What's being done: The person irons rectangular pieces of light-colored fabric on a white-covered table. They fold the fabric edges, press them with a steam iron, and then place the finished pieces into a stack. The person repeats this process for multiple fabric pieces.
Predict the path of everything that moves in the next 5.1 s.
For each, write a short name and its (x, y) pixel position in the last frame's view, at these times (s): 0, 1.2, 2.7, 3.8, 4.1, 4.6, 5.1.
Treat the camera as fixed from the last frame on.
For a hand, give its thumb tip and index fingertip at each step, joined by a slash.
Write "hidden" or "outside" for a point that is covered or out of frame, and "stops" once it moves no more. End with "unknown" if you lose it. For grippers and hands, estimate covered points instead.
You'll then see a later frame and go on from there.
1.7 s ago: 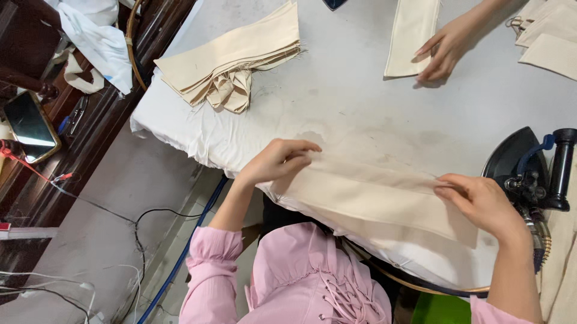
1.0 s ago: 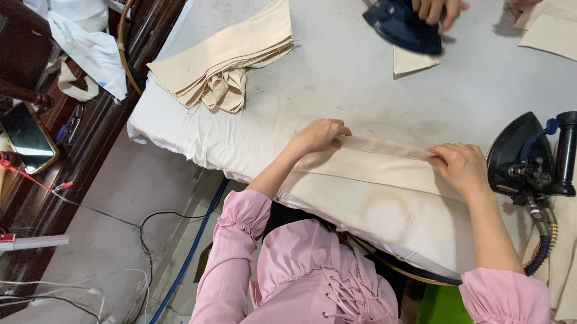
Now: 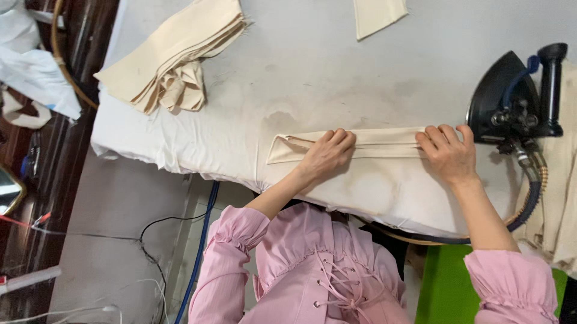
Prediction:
black steam iron: (512, 101) (512, 101) (503, 103) (393, 145) stops
cream fabric strip: (368, 144) (353, 145) (359, 144) (345, 143) (342, 143) stops
left hand: (346, 147)/(348, 143) (353, 156)/(358, 145) (387, 141)/(413, 127) (334, 149)/(336, 143) (292, 132)/(294, 133) (290, 137)/(288, 132) (284, 134)/(283, 133)
right hand: (422, 130)/(422, 139) (432, 147)/(427, 136) (538, 78)/(529, 100) (382, 146)/(407, 135) (383, 144)/(409, 140) stops

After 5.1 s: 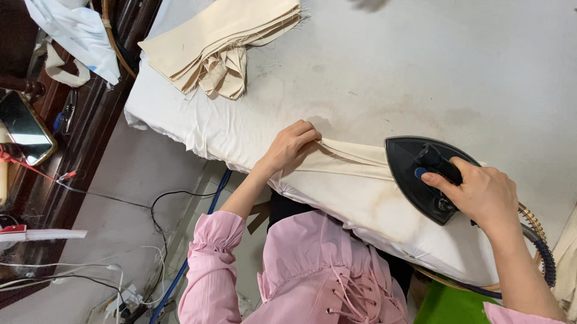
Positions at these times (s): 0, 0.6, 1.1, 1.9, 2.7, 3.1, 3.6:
black steam iron: (427, 176) (427, 174) (428, 173) (346, 145) (334, 147) (341, 150) (501, 164)
cream fabric strip: (375, 162) (376, 161) (376, 160) (398, 167) stops
left hand: (319, 142)/(318, 141) (315, 148)/(314, 145) (312, 150)/(315, 146) (245, 169)/(263, 164) (239, 164)/(239, 162) (243, 169)/(243, 167) (290, 162)/(300, 154)
right hand: (425, 175)/(452, 177) (426, 176)/(455, 176) (426, 176)/(459, 181) (327, 164)/(353, 140) (309, 163)/(335, 142) (316, 160)/(343, 139) (515, 139)/(534, 170)

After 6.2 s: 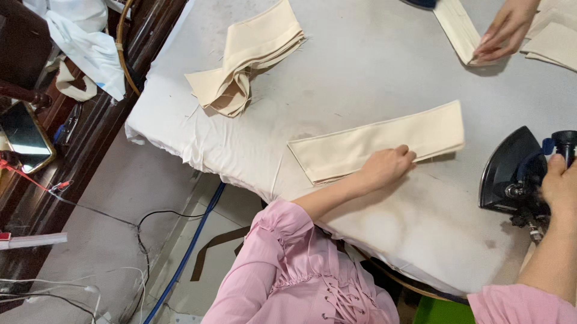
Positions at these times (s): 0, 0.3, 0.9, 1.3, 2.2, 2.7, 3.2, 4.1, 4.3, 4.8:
black steam iron: (521, 174) (519, 173) (411, 156) (413, 136) (316, 159) (485, 147) (533, 179) stops
cream fabric strip: (379, 142) (379, 139) (371, 146) (374, 142) (374, 142) (374, 142) (374, 148) (387, 179) (383, 175) (383, 168)
left hand: (414, 166)/(406, 161) (388, 175)/(396, 150) (323, 188)/(326, 164) (273, 169)/(273, 156) (244, 172)/(248, 165) (300, 187)/(306, 181) (336, 185)/(341, 173) (329, 153)/(340, 151) (328, 154)/(330, 144) (341, 156)/(342, 135)
right hand: (558, 154)/(567, 158) (558, 153)/(560, 154) (411, 145)/(426, 147) (410, 114)/(425, 124) (291, 168)/(321, 159) (502, 117)/(513, 145) (470, 167)/(472, 140) (470, 168)/(450, 167) (443, 166)/(436, 160) (425, 165)/(426, 158)

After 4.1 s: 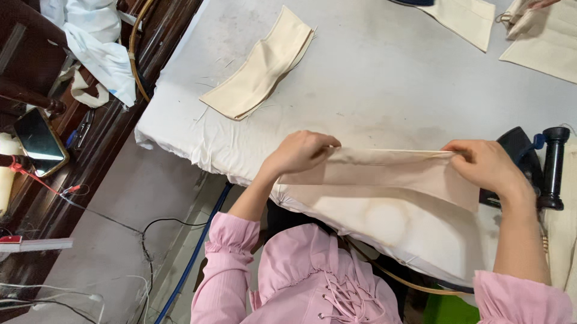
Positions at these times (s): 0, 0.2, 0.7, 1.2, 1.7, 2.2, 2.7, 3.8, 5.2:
black steam iron: (525, 169) (525, 169) (525, 169) (525, 169) (525, 169) (525, 169) (525, 169) (525, 169) (460, 182)
left hand: (327, 148)/(337, 147) (326, 152)/(328, 143) (339, 155)/(339, 135) (365, 162)/(363, 162) (359, 175)/(364, 171) (355, 175)/(365, 168) (356, 186)/(376, 170) (400, 185)/(404, 174) (406, 178)/(417, 164)
right hand: (460, 159)/(443, 159) (436, 159)/(430, 155) (420, 160)/(420, 154) (444, 164)/(434, 169) (436, 178)/(433, 179) (434, 177)/(434, 177) (442, 179)/(435, 173) (442, 188)/(439, 172) (461, 169)/(484, 190)

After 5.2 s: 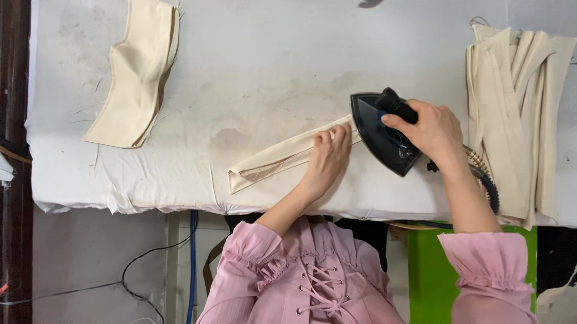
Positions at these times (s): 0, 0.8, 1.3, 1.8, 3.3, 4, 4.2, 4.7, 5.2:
black steam iron: (388, 129) (386, 123) (386, 123) (349, 135) (254, 161) stops
cream fabric strip: (311, 147) (298, 149) (295, 149) (287, 153) (299, 149) stops
left hand: (339, 141)/(344, 123) (239, 165)/(239, 163) (233, 174)/(238, 169) (225, 178)/(236, 169) (151, 222)/(150, 208) (162, 216)/(159, 203) (164, 216)/(160, 203) (167, 215)/(164, 203) (169, 215)/(166, 203)
right hand: (383, 116)/(412, 127) (385, 108)/(407, 113) (387, 109)/(410, 116) (346, 143)/(360, 125) (238, 183)/(257, 151) stops

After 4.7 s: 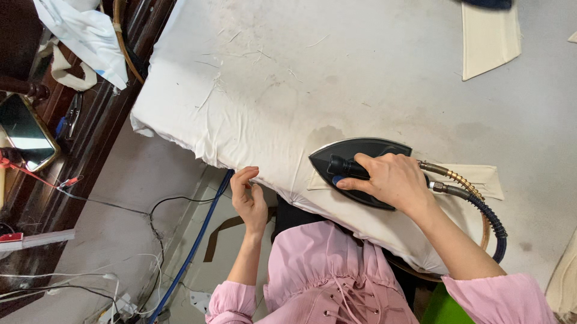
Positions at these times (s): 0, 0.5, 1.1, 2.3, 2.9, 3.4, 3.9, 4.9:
black steam iron: (359, 170) (361, 169) (381, 173) (563, 175) stops
cream fabric strip: (408, 180) (408, 180) (408, 180) (413, 184) (380, 236) (396, 261) (527, 274) outside
left hand: (251, 184)/(258, 172) (252, 184)/(257, 173) (255, 191)/(259, 180) (330, 175)/(330, 168) (319, 220)/(323, 200) (378, 228)/(387, 225) (375, 173)/(379, 171) (372, 181)/(377, 177)
right hand: (338, 186)/(364, 168) (340, 184)/(362, 166) (364, 175)/(388, 164) outside (420, 239)/(421, 238) (424, 292)/(418, 270) (480, 305)/(476, 282) outside

